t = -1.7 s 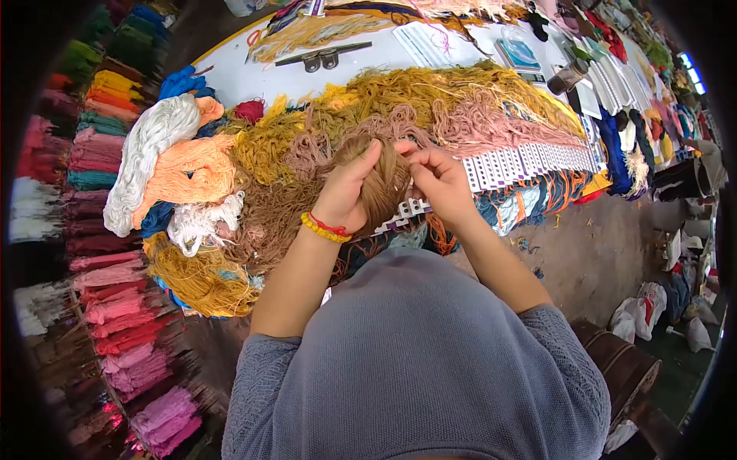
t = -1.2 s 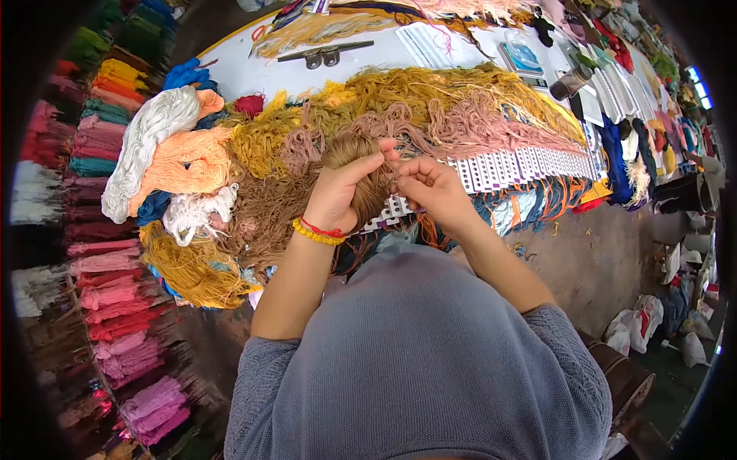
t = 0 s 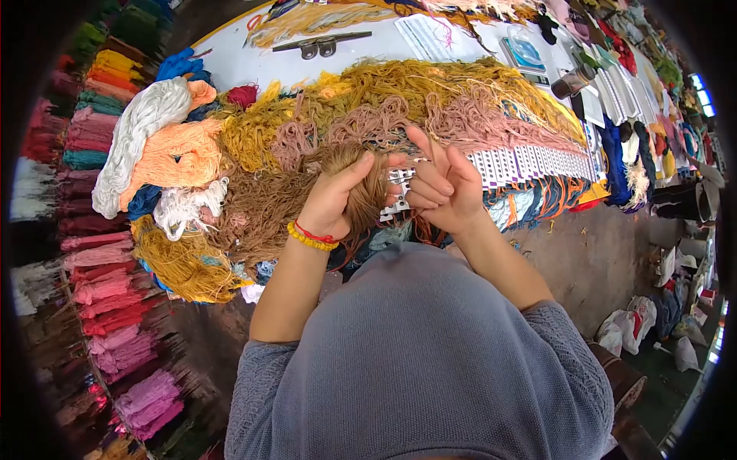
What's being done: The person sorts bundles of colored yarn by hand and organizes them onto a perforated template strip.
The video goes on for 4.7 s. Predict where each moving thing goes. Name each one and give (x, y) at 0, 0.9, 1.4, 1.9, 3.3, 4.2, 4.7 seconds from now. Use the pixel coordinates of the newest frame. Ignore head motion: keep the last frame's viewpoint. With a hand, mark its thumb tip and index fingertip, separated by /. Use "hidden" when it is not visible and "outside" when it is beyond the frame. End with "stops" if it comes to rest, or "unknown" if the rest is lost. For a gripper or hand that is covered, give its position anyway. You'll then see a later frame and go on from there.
left hand: (362, 152)/(393, 157) (362, 152)/(392, 153) (376, 154)/(395, 154) (374, 162)/(387, 153) (347, 157)/(387, 160) (355, 167)/(374, 166) (360, 162)/(385, 161)
right hand: (446, 146)/(421, 136) (390, 175)/(389, 177) (387, 180)/(387, 182) (390, 179)/(392, 180) (381, 194)/(379, 184) (431, 160)/(410, 161) (375, 181)/(373, 185)

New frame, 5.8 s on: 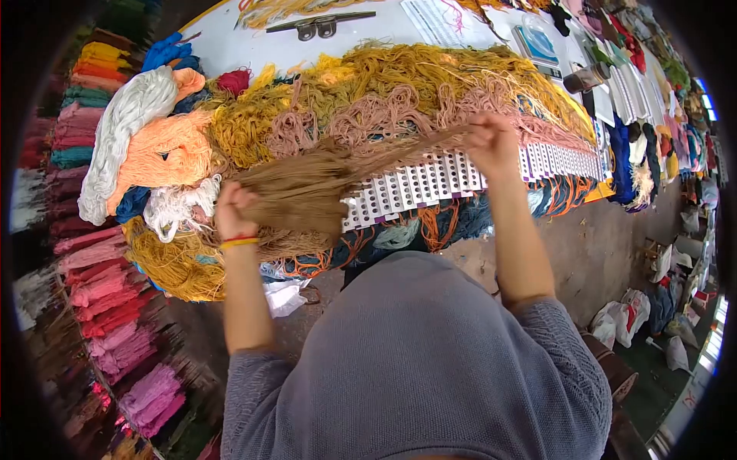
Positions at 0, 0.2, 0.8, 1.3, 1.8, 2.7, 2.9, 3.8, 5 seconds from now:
large brown yarn bundle: (294, 193) (244, 202) (297, 172) (297, 173) (296, 174) (303, 174) (303, 174) (227, 205) (350, 188)
thin bunch of brown yarn strands: (420, 145) (469, 143) (458, 167) (461, 165) (458, 165) (456, 169) (456, 170) (293, 183) hidden
left hand: (236, 182)/(232, 195) (149, 198)/(152, 207) (371, 184)/(369, 195) (378, 184)/(381, 182) (370, 188)/(370, 192) (356, 190)/(363, 190) (360, 191)/(373, 188) (168, 182)/(176, 186) (368, 171)/(384, 158)
right hand: (486, 113)/(486, 121) (576, 129)/(573, 131) (386, 183)/(389, 181) (388, 187)/(390, 180) (387, 187)/(395, 177) (393, 187)/(398, 181) (398, 182)/(401, 181) (378, 197)/(384, 176) (385, 196)/(382, 198)

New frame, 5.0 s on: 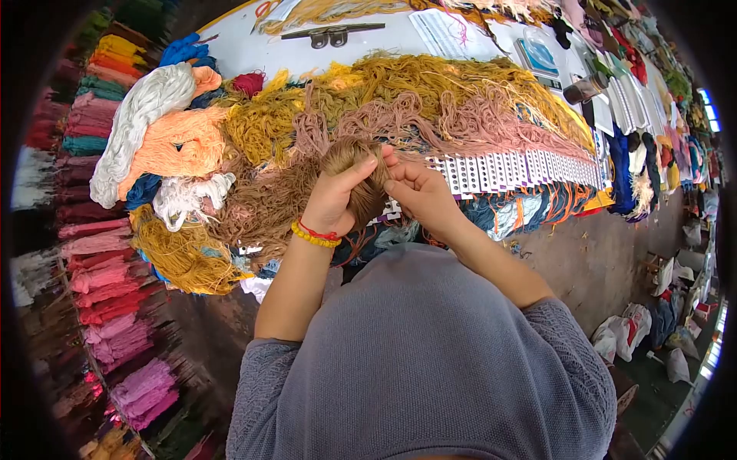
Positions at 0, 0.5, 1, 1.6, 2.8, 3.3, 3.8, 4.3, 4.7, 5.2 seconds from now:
large brown yarn bundle: (355, 172) (354, 179) (363, 200) (360, 190) (351, 194) (351, 188) (351, 185) (353, 185) (357, 185) (353, 181)
left hand: (371, 157)/(386, 148) (382, 182)/(383, 157) (364, 173)/(389, 176) (384, 183)/(392, 174) (350, 168)/(390, 169) (382, 186)/(388, 177) (378, 181)/(386, 174) (377, 178)/(387, 174) (381, 176)/(391, 175) (377, 174)/(384, 171)
right hand: (386, 181)/(383, 184) (390, 198)/(390, 200) (414, 188)/(403, 187) (393, 195)/(391, 198) (378, 199)/(376, 195) (392, 192)/(389, 194) (397, 191)/(391, 192) (400, 193)/(399, 195) (400, 187)/(393, 186) (395, 180)/(392, 185)

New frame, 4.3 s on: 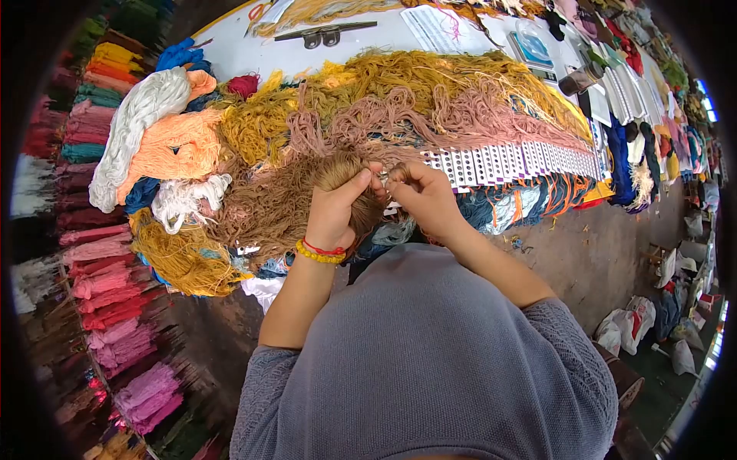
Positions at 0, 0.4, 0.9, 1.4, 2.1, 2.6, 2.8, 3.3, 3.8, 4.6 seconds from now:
large brown yarn bundle: (343, 178) (347, 177) (342, 174) (338, 184) (249, 167) (304, 172) (303, 170) (302, 170) (309, 165) (302, 170)
thin bunch of brown yarn strands: hidden hidden hidden (386, 152) (425, 154) (460, 154) (460, 155) (458, 150) (456, 151) (461, 147)
left hand: (367, 170)/(377, 166) (371, 168)/(381, 167) (367, 166)/(374, 163) (306, 157)/(309, 163) (262, 139)/(264, 140) (387, 181)/(388, 180) (388, 177)/(390, 177) (384, 182)/(384, 176) (387, 182)/(393, 167) (370, 173)/(375, 176)
right hand: (391, 185)/(390, 187) (390, 178)/(383, 178) (386, 172)/(383, 177) (418, 133)/(419, 137) (504, 136)/(500, 135) (394, 177)/(398, 174) (394, 179)/(400, 173) (401, 165)/(406, 164) (394, 173)/(395, 179) (420, 152)/(422, 154)

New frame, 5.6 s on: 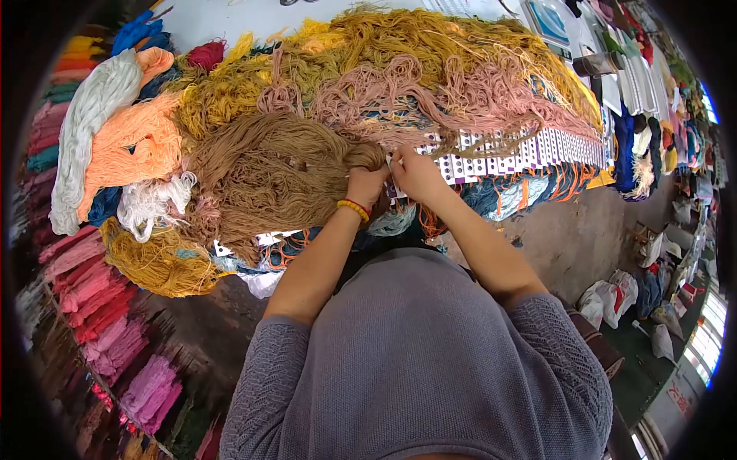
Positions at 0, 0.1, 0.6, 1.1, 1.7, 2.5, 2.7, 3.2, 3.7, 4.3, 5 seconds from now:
large brown yarn bundle: (288, 163) (287, 163) (287, 162) (290, 165) (286, 171) (262, 162) (319, 160) (346, 178) (311, 192) (271, 199) (259, 210)
thin bunch of brown yarn strands: (466, 147) (467, 148) (466, 149) (466, 152) (433, 145) hidden hidden hidden hidden hidden hidden
left hand: (388, 165)/(385, 163) (385, 166)/(383, 164) (374, 175)/(371, 173) (378, 170)/(388, 167) (335, 173)/(338, 183) (331, 137)/(341, 138) (402, 144)/(419, 138) (391, 165)/(401, 143) (356, 193)/(371, 167) (326, 203)/(329, 152) (297, 211)/(306, 172)
right hand: (395, 161)/(401, 155) (394, 168)/(405, 155) (397, 172)/(404, 158) (405, 170)/(408, 165) (384, 182)/(392, 157) (388, 175)/(394, 161) (391, 170)/(390, 164) (406, 184)/(405, 181) (405, 182)/(396, 182) (352, 212)/(347, 214) (341, 225)/(341, 224)

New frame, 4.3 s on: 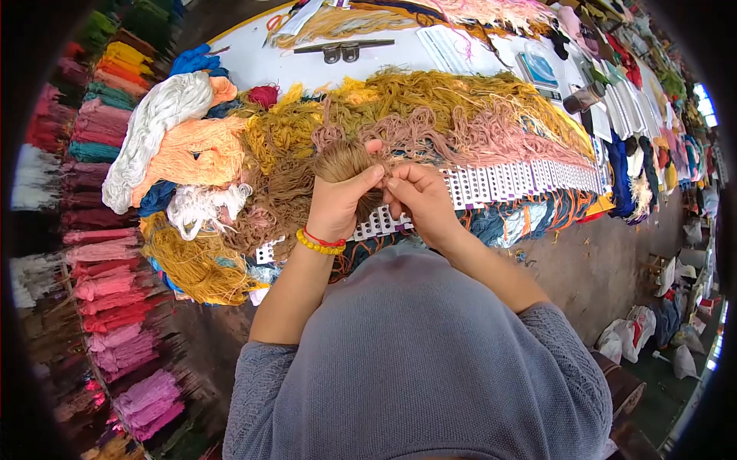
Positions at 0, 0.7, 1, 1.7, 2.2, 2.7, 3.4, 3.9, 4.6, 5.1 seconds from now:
large brown yarn bundle: (343, 168) (331, 179) (333, 182) (338, 190) (341, 183) (339, 179) (336, 181) (335, 189) (332, 179) (331, 179)
left hand: (378, 168)/(379, 147) (357, 179)/(364, 159) (356, 185)/(366, 167) (338, 170)/(370, 163) (342, 164)/(381, 160) (366, 178)/(371, 170) (364, 180)/(370, 174) (333, 165)/(345, 166) (350, 173)/(361, 167) (356, 184)/(363, 166)
right hand: (391, 182)/(388, 184) (383, 194)/(383, 194) (402, 193)/(388, 190) (423, 157)/(406, 148) (370, 191)/(369, 191) (375, 190)/(374, 187) (376, 186)/(376, 187) (413, 167)/(389, 163) (369, 190)/(368, 188) (374, 187)/(378, 186)

